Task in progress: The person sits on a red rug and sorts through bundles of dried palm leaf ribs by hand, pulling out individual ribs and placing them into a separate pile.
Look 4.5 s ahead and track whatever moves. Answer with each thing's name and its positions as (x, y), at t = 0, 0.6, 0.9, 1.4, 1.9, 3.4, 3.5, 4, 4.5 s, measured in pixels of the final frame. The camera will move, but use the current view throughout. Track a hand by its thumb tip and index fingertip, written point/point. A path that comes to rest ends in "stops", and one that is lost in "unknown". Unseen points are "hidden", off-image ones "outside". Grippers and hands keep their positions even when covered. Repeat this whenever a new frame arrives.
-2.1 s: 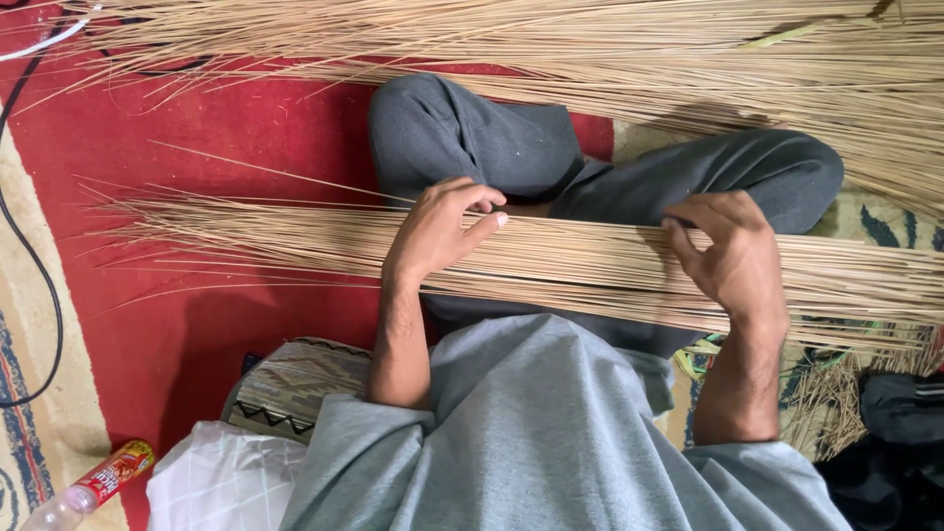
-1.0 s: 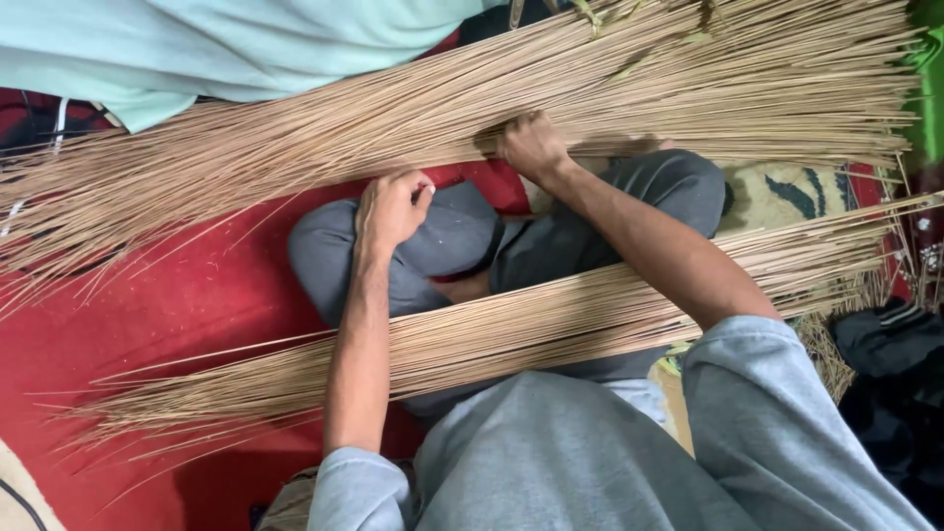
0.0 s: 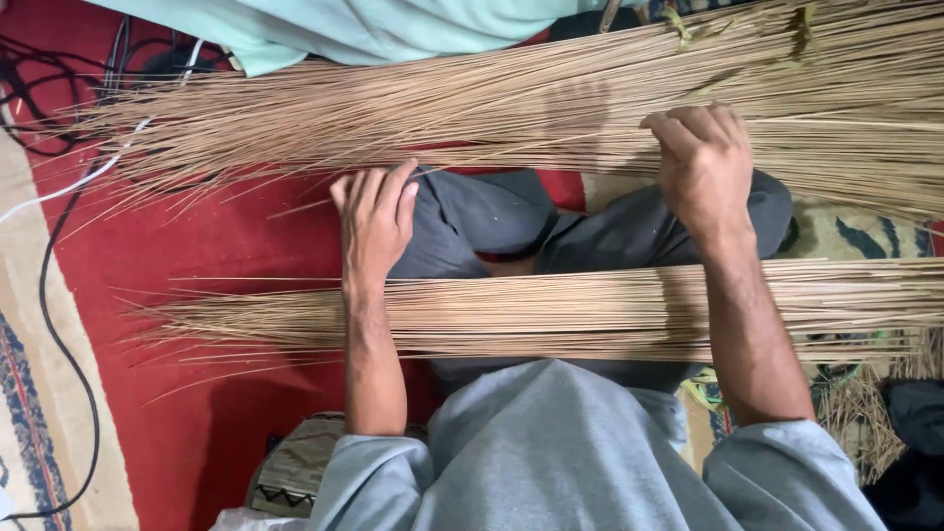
thin dried palm leaf rib: (612, 137) (565, 232) (538, 239) (501, 250) (475, 260) (476, 260) (470, 258) (481, 264) (466, 263)
left hand: (415, 182)/(417, 161) (418, 255)/(415, 226) (386, 260)/(397, 249) (416, 257)/(427, 255) (435, 263)/(445, 262) (463, 264)/(468, 259) (451, 261)/(452, 256) (461, 276)/(452, 265) (474, 269)/(471, 266)
right hand: (661, 125)/(646, 126) (528, 238)/(511, 232) (528, 244)/(518, 235) (542, 251)/(537, 244) (552, 256)/(545, 252) (550, 252)/(540, 252) (558, 248)/(546, 249) (547, 261)/(523, 258) (547, 258)/(537, 258)

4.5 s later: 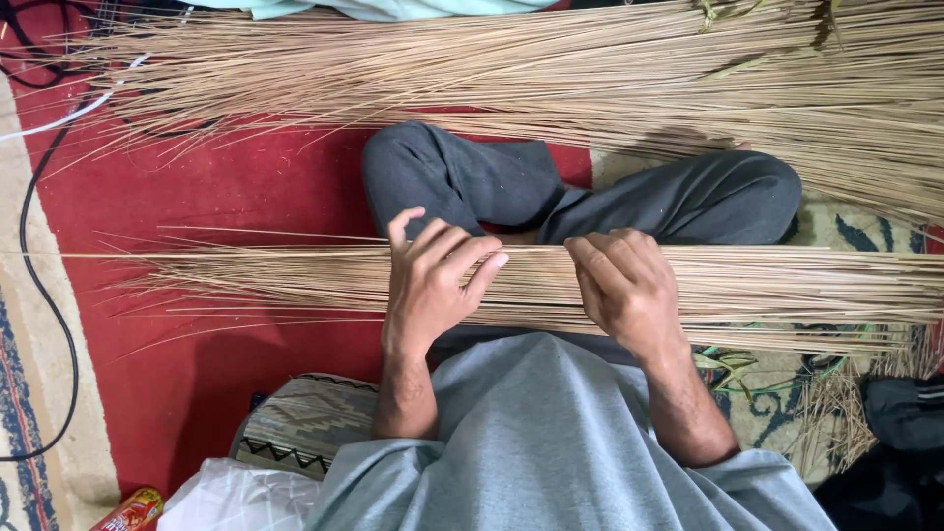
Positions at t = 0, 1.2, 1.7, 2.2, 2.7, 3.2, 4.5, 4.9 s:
thin dried palm leaf rib: (494, 246) (489, 235) (494, 234) (533, 238) (555, 237) hidden hidden hidden
left hand: (503, 253)/(499, 250) (482, 232)/(481, 232) (483, 235)/(483, 237) (501, 243)/(505, 241) (493, 245)/(496, 247) (494, 245)/(500, 233) (560, 256)/(558, 250) (572, 237)/(562, 225)
right hand: (580, 248)/(568, 247) (624, 249)/(617, 247) (625, 243)/(618, 239) (613, 248)/(610, 245) (614, 251)/(609, 248) (585, 273)/(581, 266) (599, 153)/(602, 150) (609, 121)/(607, 133)

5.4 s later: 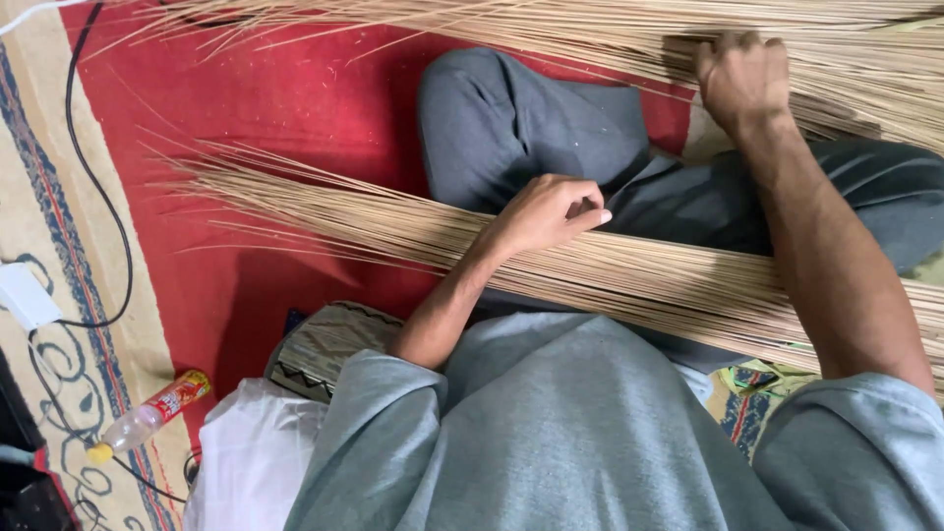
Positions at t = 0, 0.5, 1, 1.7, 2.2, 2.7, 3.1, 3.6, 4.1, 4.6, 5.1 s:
thin dried palm leaf rib: (656, 44) (635, 36) (665, 73) (623, 131) (523, 175) (515, 185) (521, 189) (522, 193) (518, 192) (531, 210) (551, 216)
thin dried palm leaf rib: hidden hidden hidden (512, 279) (512, 279) (512, 279) (550, 252) hidden hidden hidden hidden
left hand: (601, 218)/(593, 213) (585, 80)/(590, 61) (478, 96)/(482, 90) (349, 167)/(358, 147) (401, 184)/(415, 176) (455, 188)/(461, 185) (456, 187)/(462, 188) (469, 187)/(476, 188) (468, 187)/(473, 190) (491, 211)/(496, 191) (497, 220)/(499, 205)
right hand: (715, 62)/(721, 57) (720, 52)/(711, 42) (822, 69)/(810, 64) (680, 148)/(685, 118) (646, 173)/(641, 166) (626, 185)/(627, 170) (550, 243)/(556, 236) (510, 252)/(511, 257) (539, 270)/(543, 263) (594, 209)/(584, 207) (623, 211)/(615, 207)

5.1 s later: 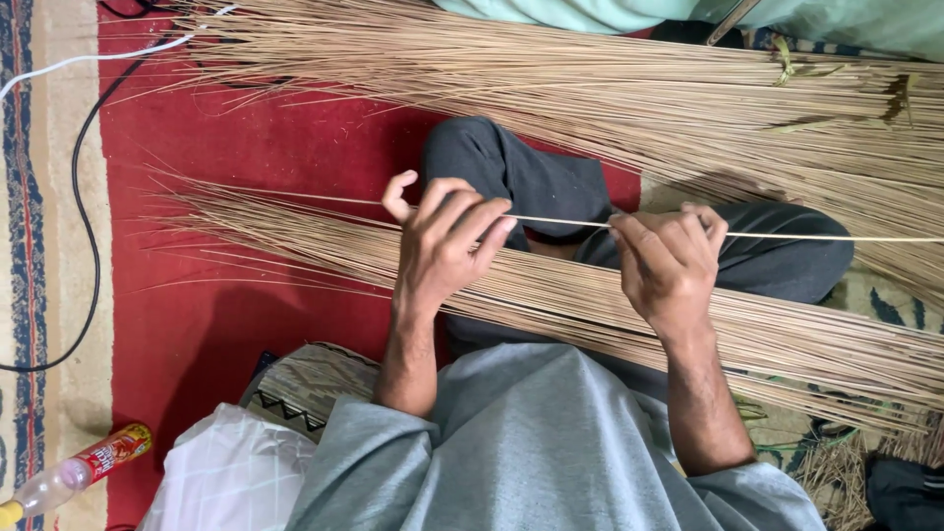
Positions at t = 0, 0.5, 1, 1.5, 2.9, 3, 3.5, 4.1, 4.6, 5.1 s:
thin dried palm leaf rib: (561, 221) (557, 213) (537, 208) (492, 205) (484, 213) (492, 216) (578, 247) (587, 245) (621, 264) hidden
left hand: (517, 217)/(518, 205) (496, 209)/(499, 200) (526, 208)/(530, 202) (521, 204)/(521, 210) (558, 231)/(556, 228) (573, 237)/(572, 236) (585, 248)/(586, 246) (570, 245)/(576, 238) (551, 251)/(551, 251) (505, 285)/(496, 283)
right hand: (620, 223)/(614, 219) (661, 226)/(656, 222) (667, 225)/(664, 221) (665, 229)/(663, 226) (660, 255)/(658, 248) (647, 256)/(640, 252) (656, 264)/(649, 260) (672, 267)/(664, 260) (686, 280)/(675, 276) (633, 300)/(638, 299)

